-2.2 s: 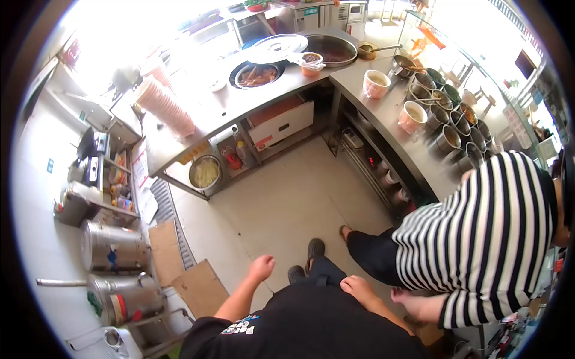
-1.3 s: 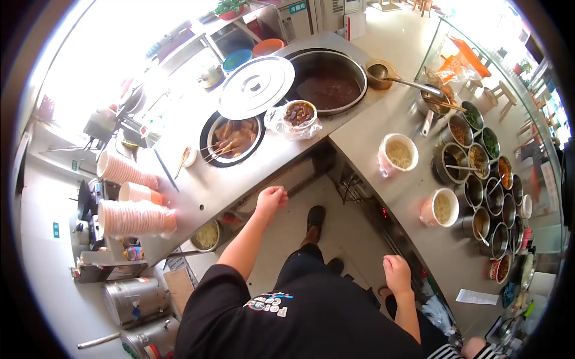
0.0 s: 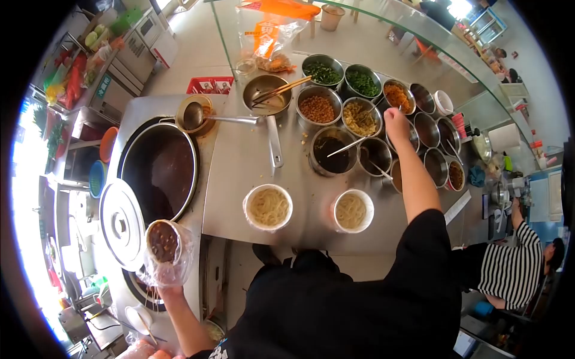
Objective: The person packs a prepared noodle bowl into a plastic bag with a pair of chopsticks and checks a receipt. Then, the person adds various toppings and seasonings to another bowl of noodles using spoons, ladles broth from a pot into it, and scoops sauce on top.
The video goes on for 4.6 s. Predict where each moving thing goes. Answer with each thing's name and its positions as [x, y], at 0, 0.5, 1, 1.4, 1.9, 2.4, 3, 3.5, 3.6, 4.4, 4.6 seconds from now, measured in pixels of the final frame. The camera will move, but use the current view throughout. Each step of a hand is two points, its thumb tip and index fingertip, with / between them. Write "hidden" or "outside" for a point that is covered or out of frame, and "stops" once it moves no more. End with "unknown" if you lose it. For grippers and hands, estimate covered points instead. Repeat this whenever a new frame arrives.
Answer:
plastic-lined paper bowl of noodle soup: [164, 244] [235, 220] [328, 159] [339, 138] [345, 118] [331, 112] [329, 108] [351, 106] [357, 107] [447, 211] [443, 234]
small metal spoon: [399, 107] [366, 116] [368, 98] [363, 91] [375, 87] [344, 76] [347, 81] [375, 87] [378, 95] stops
left hand: [157, 267]/[158, 260] [212, 244]/[215, 238] [296, 176]/[299, 175] [307, 150]/[308, 151] [320, 128]/[319, 126] [312, 121]/[309, 112] [307, 118]/[305, 110] [328, 113]/[325, 106] [332, 113]/[331, 107] [421, 213]/[421, 206] [423, 234]/[420, 227]
right hand: [386, 111]/[387, 112] [388, 101]/[385, 105] [384, 83]/[378, 85] [381, 86]/[377, 87] [401, 90]/[397, 90] [365, 70]/[360, 71] [369, 78]/[365, 78] [399, 84]/[393, 83] [402, 96]/[397, 94] [477, 230]/[475, 227] [468, 243]/[465, 239]

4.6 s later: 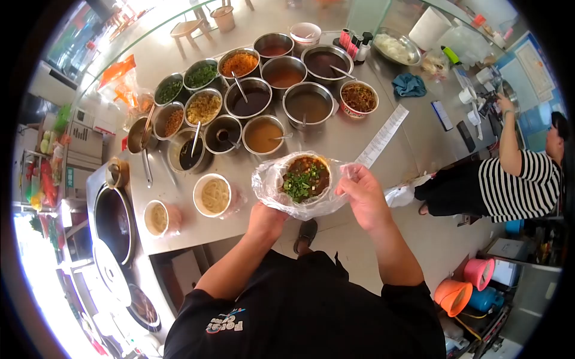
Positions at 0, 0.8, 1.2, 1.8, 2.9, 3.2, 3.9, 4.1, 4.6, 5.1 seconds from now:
plastic-lined paper bowl of noodle soup: [305, 180] [301, 182] [294, 185] [308, 177] stops
left hand: [280, 190]/[283, 182] [268, 171]/[265, 176] [275, 178]/[286, 173] [294, 206]/[262, 162] [267, 181]/[266, 173] [274, 179]/[276, 167] [277, 174]/[277, 167] [283, 171]/[286, 173] [285, 177]/[289, 172] [281, 169]/[288, 159]
right hand: [349, 175]/[345, 171] [347, 175]/[345, 175] [355, 144]/[351, 148] [336, 181]/[342, 140] [359, 177]/[358, 168] [333, 174]/[323, 165] [341, 164]/[338, 163] [337, 163]/[327, 158] [339, 164]/[327, 151] [326, 169]/[318, 162]

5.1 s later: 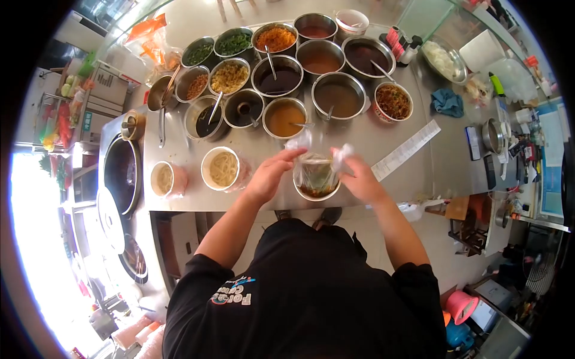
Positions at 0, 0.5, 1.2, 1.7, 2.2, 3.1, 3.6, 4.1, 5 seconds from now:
left hand: [291, 163]/[302, 154] [306, 170]/[305, 176] [325, 178]/[331, 166] [320, 173]/[316, 164] [316, 169]/[314, 173] [302, 171]/[304, 164] [319, 168]/[320, 170] [297, 173]/[294, 172] [325, 174]/[324, 169]
right hand: [338, 174]/[331, 165] [334, 172]/[329, 170] [328, 171]/[322, 170] [321, 160]/[318, 157] [318, 176]/[324, 171] [340, 176]/[340, 178] [321, 178]/[318, 172] [326, 175]/[323, 174] [330, 166]/[327, 166]

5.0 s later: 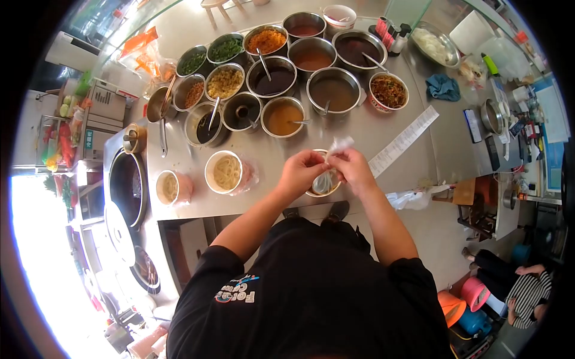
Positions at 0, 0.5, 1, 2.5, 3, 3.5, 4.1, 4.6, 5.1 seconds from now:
plastic-lined paper bowl of noodle soup: [322, 176] [318, 175] [318, 174] [345, 157] [358, 151] stops
white plastic carrier bag: hidden hidden hidden [411, 202] [420, 198] [448, 210] [412, 214] [343, 215] [338, 240]
left hand: [326, 167]/[325, 163] [324, 165]/[323, 168] [315, 167]/[314, 164] [335, 168]/[333, 169] [350, 162]/[348, 163] [361, 192]/[359, 193] [403, 210]/[401, 214] [322, 207]/[343, 207] [309, 241]/[320, 231]
right hand: [330, 158]/[328, 159] [331, 167]/[334, 162] [330, 174]/[334, 171] [432, 203]/[430, 203] [438, 188]/[435, 191] [453, 225]/[453, 231] [425, 227]/[434, 227] [369, 214]/[363, 214] [367, 224]/[361, 212]

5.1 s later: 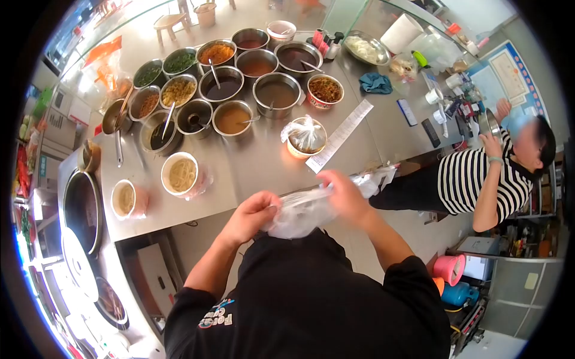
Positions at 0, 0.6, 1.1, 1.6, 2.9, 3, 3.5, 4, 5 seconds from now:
plastic-lined paper bowl of noodle soup: [305, 138] [305, 138] [306, 135] [281, 158] [272, 159] [276, 158] stops
white plastic carrier bag: [301, 212] [291, 191] [265, 176] [266, 179] [271, 163] [278, 159] [285, 144] [283, 146] [275, 159]
chopsticks in red and white wrapper: hidden hidden hidden hidden hidden hidden [324, 35] [312, 12] [279, 125]
left hand: [273, 218]/[282, 205] [262, 206]/[259, 183] [239, 195]/[233, 170] [255, 179]/[252, 159] [251, 150]/[251, 144] [255, 156]/[255, 148] [265, 153]/[262, 147] [265, 153]/[261, 147] [267, 157]/[267, 158]
right hand: [325, 193]/[317, 181] [322, 184]/[324, 174] [323, 144]/[323, 146] [304, 167]/[299, 164] [304, 140]/[298, 133] [307, 142]/[301, 138] [305, 46]/[301, 42] [313, 13]/[313, 7] [286, 122]/[286, 116]

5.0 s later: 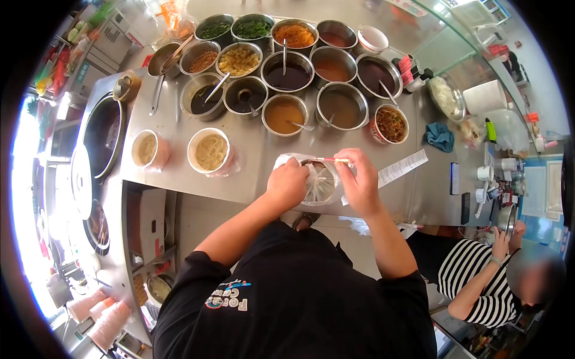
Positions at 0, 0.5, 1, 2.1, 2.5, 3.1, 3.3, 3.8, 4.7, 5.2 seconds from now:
white plastic carrier bag: [311, 181] [312, 182] [314, 185] [321, 181] [322, 176] stops
long paper receipt strip: [393, 171] [393, 171] [393, 171] [393, 171] [393, 171] [380, 173] [392, 182] [395, 183] [409, 197] [399, 189]
short paper receipt slip: hidden hidden hidden hidden hidden hidden hidden hidden [392, 205] [374, 199]
left hand: [303, 178]/[303, 178] [304, 179]/[306, 176] [311, 180]/[315, 172] [331, 187]/[327, 187] [328, 185]/[326, 185] [325, 166]/[321, 168] [349, 169]/[349, 160] [409, 178]/[404, 179] [398, 213]/[393, 215] [378, 208]/[378, 211]
right hand: [339, 162]/[343, 157] [330, 159]/[331, 153] [327, 183]/[332, 165] [332, 180]/[332, 176] [331, 177]/[331, 173] [401, 167]/[400, 175] [407, 180]/[406, 180] [406, 196]/[397, 197] [440, 177]/[431, 177] [434, 165]/[428, 170]

